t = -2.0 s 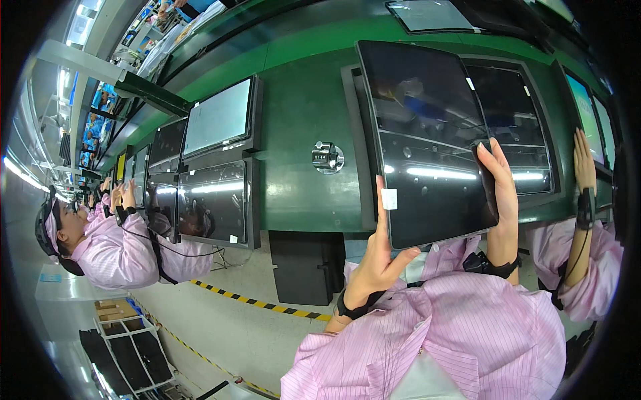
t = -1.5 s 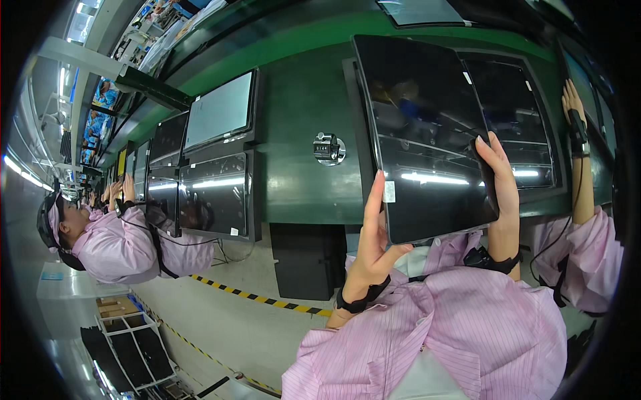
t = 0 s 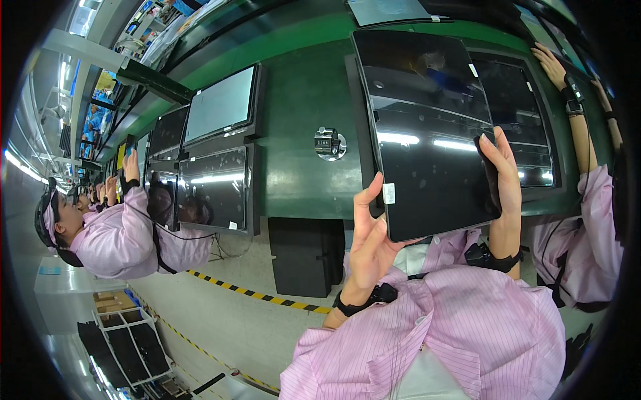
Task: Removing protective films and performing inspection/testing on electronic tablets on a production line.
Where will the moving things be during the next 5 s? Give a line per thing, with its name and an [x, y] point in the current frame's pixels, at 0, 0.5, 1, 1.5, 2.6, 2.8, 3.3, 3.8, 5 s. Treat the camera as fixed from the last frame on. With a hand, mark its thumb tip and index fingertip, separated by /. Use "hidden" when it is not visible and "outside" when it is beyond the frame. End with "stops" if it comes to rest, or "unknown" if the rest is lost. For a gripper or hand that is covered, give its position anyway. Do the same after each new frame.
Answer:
tablet with black screen and gray back: [429, 135] [427, 137] [420, 134] [418, 139] [437, 122] [437, 129] [437, 131] [432, 135] [399, 181]
tablet with lit white screen: [389, 10] [389, 10] [362, 3] [202, 91] [221, 98] stops
left hand: [381, 217]/[372, 175] [420, 206]/[414, 171] [427, 203]/[433, 179] [420, 204]/[422, 164] [405, 206]/[398, 146] [408, 197]/[410, 149] [402, 199]/[409, 160] [328, 146]/[315, 124] [240, 146]/[282, 155]
right hand: [483, 137]/[490, 135] [454, 85]/[470, 84] [385, 17]/[374, 4] [224, 90]/[225, 88] [476, 129]/[462, 120] [470, 136]/[457, 128] [472, 138]/[457, 130] [470, 141]/[461, 130] [471, 196]/[461, 146]

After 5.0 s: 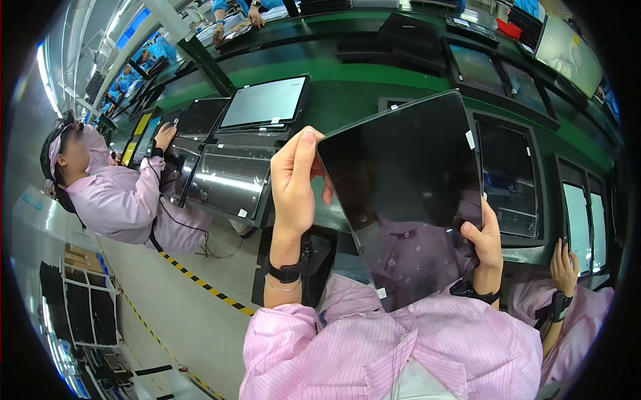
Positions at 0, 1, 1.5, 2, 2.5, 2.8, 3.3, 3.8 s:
tablet with black screen and gray back: [406, 195] [528, 215] [554, 209] [417, 206] [392, 177] [320, 182] [318, 204] [349, 234]
clear protective film: hidden [469, 213] [462, 181] hidden hidden hidden [386, 244] [385, 207]
left hand: [304, 129]/[328, 149] [402, 194]/[403, 227] [361, 149]/[370, 197] [375, 117]/[405, 145] [277, 122]/[312, 149] [169, 145]/[223, 139] [187, 139]/[235, 143] [230, 107]/[285, 145]
right hand: [460, 224]/[458, 187] [492, 147]/[484, 194] [509, 140]/[494, 173] [493, 132]/[489, 163] [433, 144]/[462, 147] [451, 250]/[464, 227] [431, 291]/[429, 254] [421, 160]/[424, 163]

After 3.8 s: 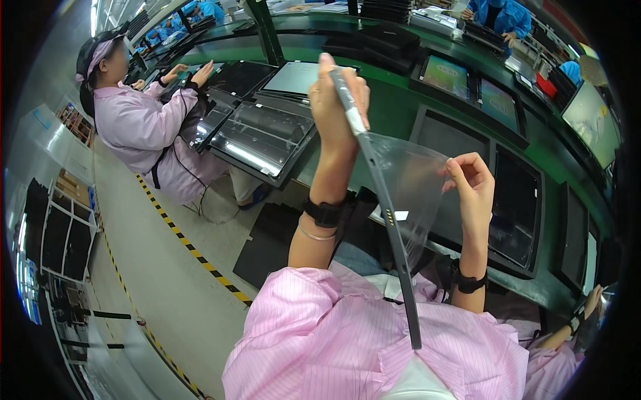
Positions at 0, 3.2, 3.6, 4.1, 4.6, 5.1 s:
tablet with black screen and gray back: [384, 200] [360, 210] [359, 211] [415, 134] [437, 168] [440, 176]
clear protective film: [409, 195] [364, 209] [362, 212] hidden hidden hidden
right hand: [450, 161]/[451, 165] [438, 253]/[419, 218] [438, 252]/[411, 224] [461, 213]/[465, 189] [520, 189]/[497, 156] [518, 186]/[502, 157]

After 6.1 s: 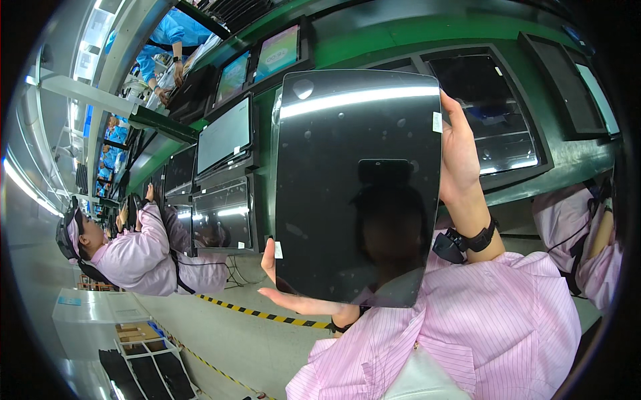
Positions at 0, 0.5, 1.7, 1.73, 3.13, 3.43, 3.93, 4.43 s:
tablet with black screen and gray back: [358, 187] [356, 188] [361, 182] [361, 182] [411, 148] [419, 142] [418, 149] [418, 149]
left hand: [257, 288]/[265, 238] [258, 289]/[270, 241] [268, 272]/[282, 227] [268, 272]/[282, 227] [391, 214]/[374, 186] [346, 195]/[348, 180] outside unknown
right hand: [444, 94]/[401, 95] [441, 93]/[402, 94] [440, 92]/[397, 103] [440, 92]/[397, 103] [413, 61]/[414, 66] [405, 85]/[415, 79] unknown

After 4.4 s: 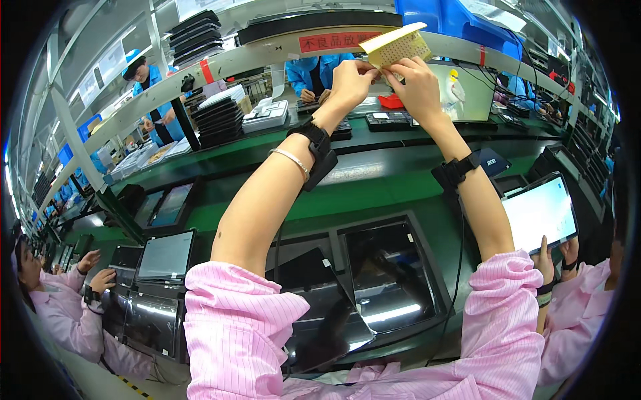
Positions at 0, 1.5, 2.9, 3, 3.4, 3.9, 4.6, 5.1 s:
tablet with black screen and gray back: [320, 310] [320, 310] [321, 321] [321, 323] [321, 327] [314, 333] [321, 338] [328, 321]
left hand: [378, 70]/[375, 70] [379, 60]/[375, 59] [329, 220]/[309, 243] [328, 223]/[305, 244] [336, 237]/[306, 250] [333, 246]/[305, 256] [347, 266]/[325, 272] [347, 249]/[325, 254]
right hand: [388, 73]/[390, 69] [387, 69]/[389, 63] [354, 267]/[353, 261] [353, 274]/[352, 266] [349, 282]/[351, 273] [340, 315]/[335, 303] [355, 289]/[334, 264] [353, 265]/[339, 251]

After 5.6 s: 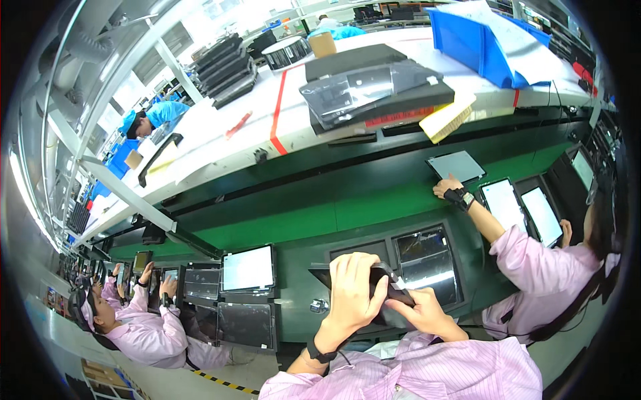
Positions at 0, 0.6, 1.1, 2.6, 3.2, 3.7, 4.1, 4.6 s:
tablet with black screen and gray back: [379, 295] [371, 291] [372, 280] [383, 260] [385, 250] [389, 255] [367, 263] [358, 278]
left hand: [388, 274]/[376, 267] [369, 261]/[360, 257] [374, 254]/[365, 247] [387, 232]/[382, 225] [356, 130]/[312, 89] [330, 122]/[319, 93] [332, 207]/[349, 241] [311, 226]/[334, 257]
right hand: [389, 306]/[389, 297] [379, 296]/[385, 287] [381, 289]/[386, 283] [393, 270]/[398, 266] [404, 264]/[412, 264] [411, 267]/[419, 265] [397, 281]/[396, 269] [377, 277]/[376, 262]

